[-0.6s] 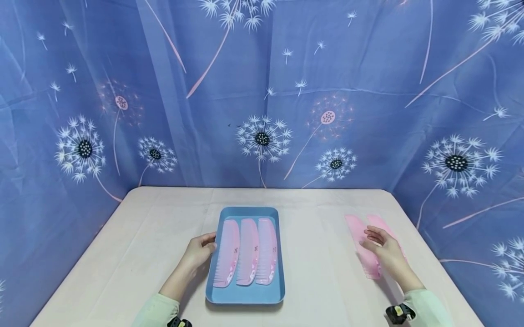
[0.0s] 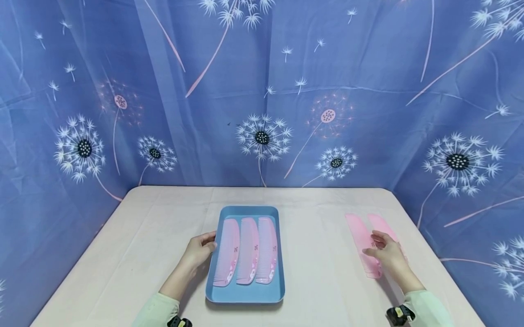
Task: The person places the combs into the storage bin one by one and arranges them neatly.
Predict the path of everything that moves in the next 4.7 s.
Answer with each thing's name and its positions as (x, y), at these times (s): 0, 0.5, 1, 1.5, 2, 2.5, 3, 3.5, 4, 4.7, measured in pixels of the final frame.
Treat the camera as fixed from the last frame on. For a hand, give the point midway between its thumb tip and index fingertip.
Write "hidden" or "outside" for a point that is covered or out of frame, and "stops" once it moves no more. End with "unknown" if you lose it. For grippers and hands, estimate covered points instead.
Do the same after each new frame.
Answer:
pink comb: (363, 244) (363, 244) (363, 244) (361, 243) (354, 241) (345, 239) (334, 236) (319, 233) (304, 232) (284, 232)
right hand: (371, 242) (371, 243) (370, 242) (370, 242) (366, 240) (357, 237) (345, 236) (329, 232) (313, 231) (295, 230)

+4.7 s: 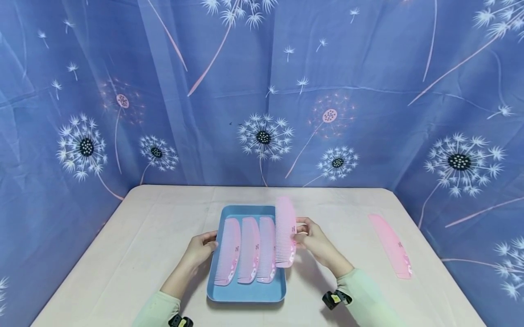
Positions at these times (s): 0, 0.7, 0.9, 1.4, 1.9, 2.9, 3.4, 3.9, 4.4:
pink comb: (285, 232) (266, 235) (261, 238) (251, 242) (244, 245) (236, 248) (232, 251) stops
right hand: (296, 229) (277, 233) (271, 236) (261, 239) (254, 241) (247, 244) (252, 242) (267, 229) (288, 223)

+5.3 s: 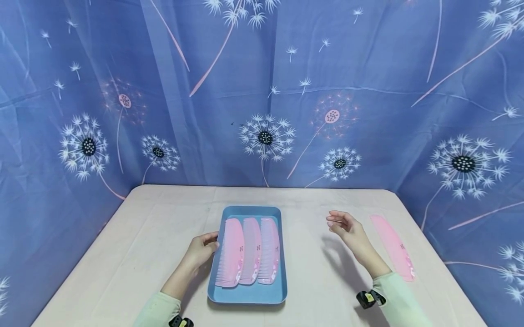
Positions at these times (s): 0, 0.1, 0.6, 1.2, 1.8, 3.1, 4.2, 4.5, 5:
pink comb: (394, 247) (394, 247) (394, 247) (394, 247) (394, 247) (393, 246) (371, 238) (363, 236) (351, 230)
right hand: (332, 219) (337, 219) (356, 221) (383, 223) (399, 230) (397, 240) (383, 234) (375, 230) (362, 225)

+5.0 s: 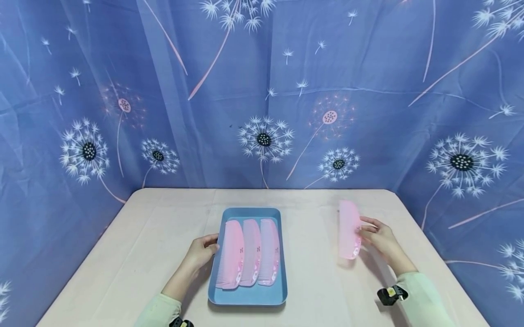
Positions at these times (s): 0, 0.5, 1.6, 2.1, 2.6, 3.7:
pink comb: (350, 230) (337, 227) (292, 228) (275, 233) (264, 238) (254, 248)
right hand: (361, 225) (349, 222) (305, 221) (287, 224) (275, 228) (267, 236)

